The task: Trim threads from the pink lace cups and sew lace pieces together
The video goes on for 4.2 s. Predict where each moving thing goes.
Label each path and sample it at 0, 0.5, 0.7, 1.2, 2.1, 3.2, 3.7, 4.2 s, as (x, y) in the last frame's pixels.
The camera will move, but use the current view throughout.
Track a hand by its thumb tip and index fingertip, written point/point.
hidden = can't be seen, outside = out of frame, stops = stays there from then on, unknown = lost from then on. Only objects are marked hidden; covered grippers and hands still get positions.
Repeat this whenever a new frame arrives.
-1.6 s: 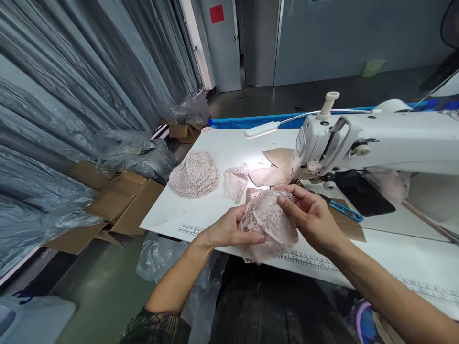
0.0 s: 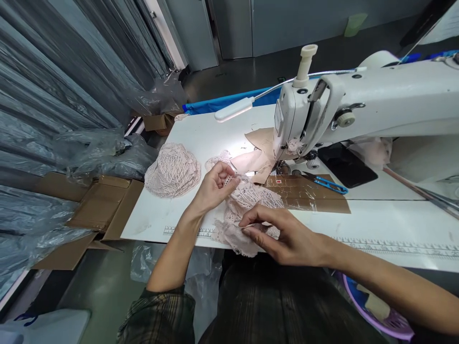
pale pink lace cup: (250, 218) (251, 231) (250, 229) (246, 216) (246, 218) (241, 215) (244, 216) (247, 214)
left hand: (243, 181)/(233, 178) (234, 187)/(238, 163) (241, 186)/(239, 165) (246, 196)/(250, 194) (245, 206)/(247, 201) (241, 200)/(239, 198) (244, 200)/(231, 196) (244, 195)/(233, 178)
right hand: (249, 236)/(242, 234) (252, 242)/(243, 245) (248, 238)/(239, 243) (250, 199)/(250, 200) (254, 203)/(252, 204) (255, 207)/(248, 206) (254, 204)/(256, 206) (255, 196)/(256, 192)

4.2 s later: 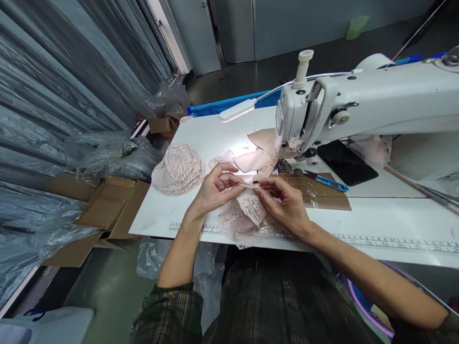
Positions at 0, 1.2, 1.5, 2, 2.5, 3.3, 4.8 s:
pale pink lace cup: (249, 207) (251, 203) (216, 184) (178, 171) stops
pale pink lace cup: (237, 227) (237, 227) (237, 227) (237, 227) (237, 227) (237, 227) (280, 298)
small pink lace piece: (222, 160) (222, 160) (222, 160) (222, 160) (222, 160) (228, 171) (298, 216)
left hand: (247, 190)/(236, 175) (237, 210)/(233, 208) (213, 169)/(213, 161) (161, 158)/(153, 148) (191, 158)/(187, 148) (220, 160)/(218, 158) (261, 197)/(261, 182)
right hand: (257, 192)/(257, 188) (252, 176)/(256, 181) (260, 189)/(260, 187) (293, 190)/(291, 186) (293, 192)/(289, 190) (283, 198)/(281, 195) (266, 318)/(266, 272)

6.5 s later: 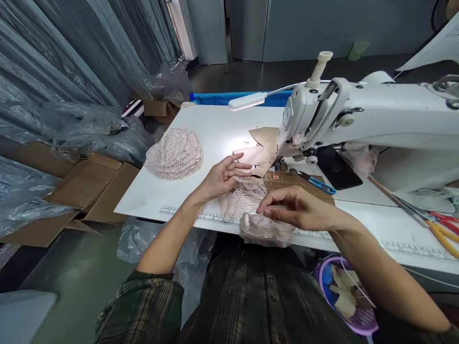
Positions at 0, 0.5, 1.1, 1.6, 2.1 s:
pale pink lace cup: (267, 229) (238, 207) (242, 202) (242, 203) (218, 191)
left hand: (241, 182)/(245, 156) (245, 182)/(245, 155) (239, 179)/(247, 175) (246, 180)/(241, 180) (205, 206)/(209, 187)
right hand: (264, 217)/(261, 222) (246, 183)/(247, 185) (254, 178)/(259, 184) (255, 180)/(256, 178) (225, 164)/(229, 170)

